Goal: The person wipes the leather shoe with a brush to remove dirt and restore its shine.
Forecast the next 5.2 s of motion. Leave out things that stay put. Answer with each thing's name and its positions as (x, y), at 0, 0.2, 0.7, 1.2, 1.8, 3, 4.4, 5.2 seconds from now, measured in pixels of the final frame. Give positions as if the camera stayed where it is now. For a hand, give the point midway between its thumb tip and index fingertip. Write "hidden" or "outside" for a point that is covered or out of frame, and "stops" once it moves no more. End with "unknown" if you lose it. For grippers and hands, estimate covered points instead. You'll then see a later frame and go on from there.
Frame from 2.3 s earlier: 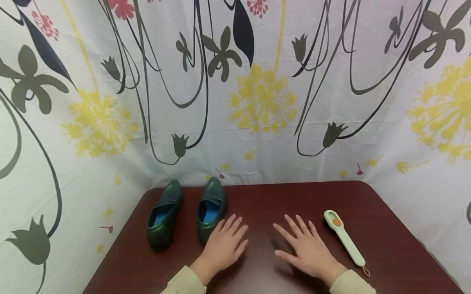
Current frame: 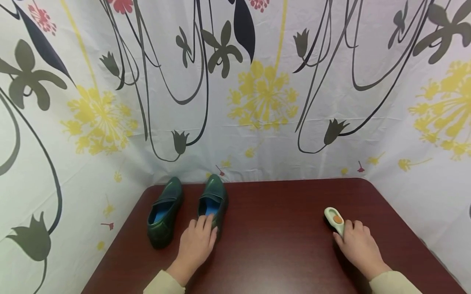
green leather loafer: (212, 205) (212, 205) (212, 205) (213, 205) (215, 206) (228, 211) (252, 218) (261, 221)
pale green shoe brush: (343, 229) (343, 229) (343, 230) (343, 230) (341, 230) (331, 228) (315, 228) (311, 229)
left hand: (219, 221) (218, 221) (218, 223) (217, 224) (215, 226) (213, 224) (230, 220) (236, 216)
right hand: (347, 230) (347, 231) (346, 235) (345, 234) (345, 233) (334, 231) (317, 227) (312, 228)

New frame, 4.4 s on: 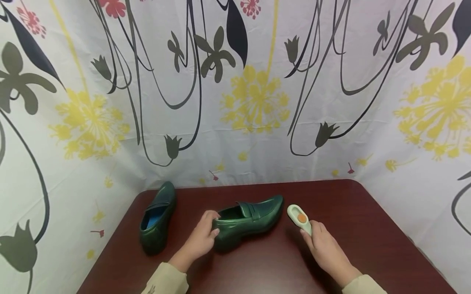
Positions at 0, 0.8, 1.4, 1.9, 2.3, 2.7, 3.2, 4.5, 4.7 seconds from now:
green leather loafer: (247, 220) (256, 223) (256, 219) (257, 217) (256, 215) (257, 215) (256, 213) (268, 215) (268, 215)
pale green shoe brush: (308, 229) (304, 229) (297, 228) (293, 227) (292, 227) (288, 226) (284, 226) (263, 225) (261, 225)
left hand: (224, 223) (230, 219) (231, 213) (228, 209) (228, 206) (234, 216) (233, 215) (243, 216) (243, 215)
right hand: (310, 227) (305, 228) (299, 227) (295, 227) (294, 227) (290, 225) (285, 225) (265, 224) (263, 223)

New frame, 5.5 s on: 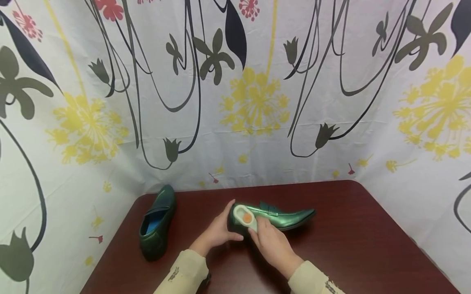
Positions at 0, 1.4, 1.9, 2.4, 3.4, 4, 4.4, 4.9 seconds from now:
pale green shoe brush: (254, 227) (263, 227) (269, 228) (275, 227) (285, 227) (292, 227) (297, 225) (300, 222)
right hand: (258, 225) (267, 228) (272, 228) (278, 229) (288, 228) (293, 227) (299, 225) (302, 225)

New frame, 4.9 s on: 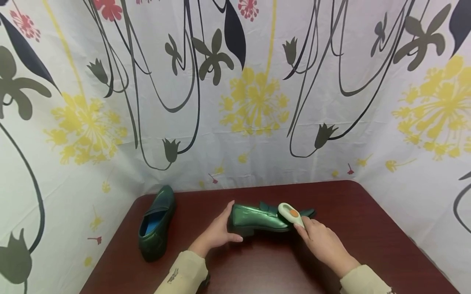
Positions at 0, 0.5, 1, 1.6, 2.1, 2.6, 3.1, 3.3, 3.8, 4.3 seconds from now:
pale green shoe brush: (300, 222) (305, 221) (309, 220) (316, 219) (318, 217) (324, 216) (326, 214) (328, 214) (325, 217) (322, 219)
right hand: (302, 225) (307, 225) (310, 224) (317, 221) (320, 218) (326, 219) (328, 217) (329, 217) (326, 220) (324, 222)

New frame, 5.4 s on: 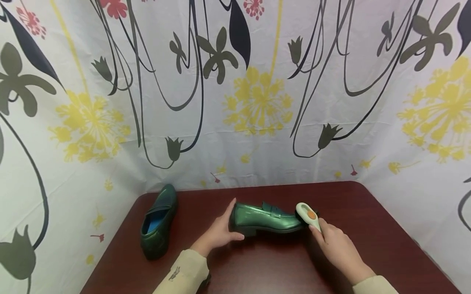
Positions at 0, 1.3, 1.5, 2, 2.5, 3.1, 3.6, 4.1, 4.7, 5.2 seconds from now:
pale green shoe brush: (316, 225) (300, 227) (297, 227) (291, 228) (283, 227) (278, 227) (270, 227) (263, 227) (254, 226) (248, 226)
right hand: (318, 225) (302, 226) (299, 226) (294, 226) (286, 226) (280, 226) (273, 226) (266, 225) (258, 224) (252, 224)

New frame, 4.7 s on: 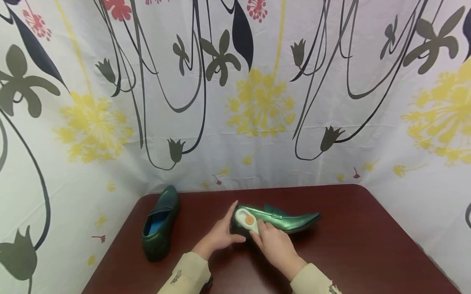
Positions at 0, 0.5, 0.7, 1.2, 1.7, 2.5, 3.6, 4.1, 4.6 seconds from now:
pale green shoe brush: (255, 229) (250, 228) (250, 229) (253, 230) (260, 231) (274, 232) (292, 233) (299, 234) (310, 233)
right hand: (260, 227) (253, 227) (254, 227) (257, 231) (262, 232) (278, 234) (294, 234) (299, 233) (309, 233)

